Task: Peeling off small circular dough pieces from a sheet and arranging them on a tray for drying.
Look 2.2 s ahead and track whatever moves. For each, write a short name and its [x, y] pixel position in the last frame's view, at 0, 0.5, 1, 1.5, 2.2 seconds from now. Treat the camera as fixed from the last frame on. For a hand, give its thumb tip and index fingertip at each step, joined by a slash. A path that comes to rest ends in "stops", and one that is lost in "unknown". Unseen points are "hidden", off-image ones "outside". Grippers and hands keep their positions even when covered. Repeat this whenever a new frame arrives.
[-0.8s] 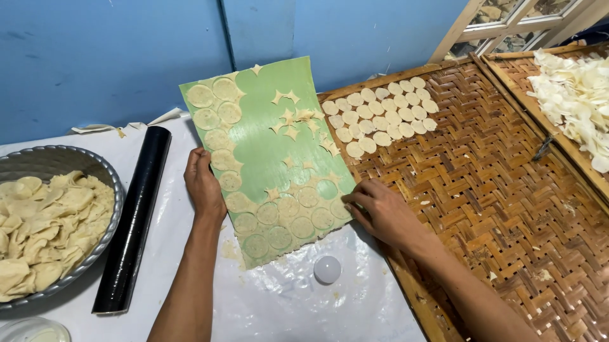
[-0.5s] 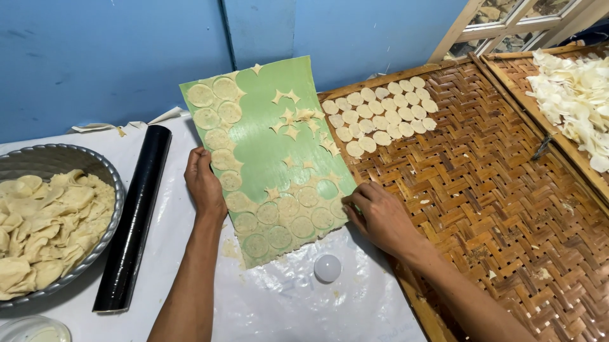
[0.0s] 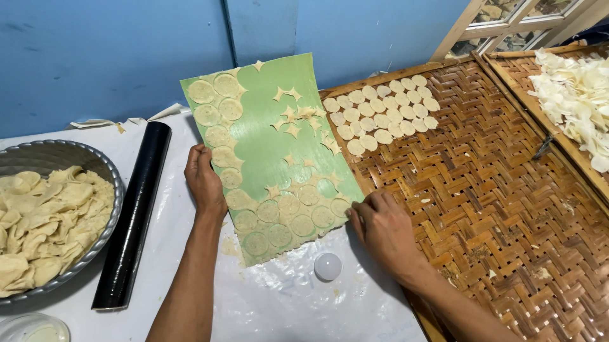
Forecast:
small round dough piece: [341, 207] [338, 205] [388, 180] [436, 120] [435, 119]
right hand: [352, 210]/[356, 211] [349, 206]/[348, 202] [394, 181]/[392, 174] [445, 120]/[444, 116] [444, 119]/[443, 115]

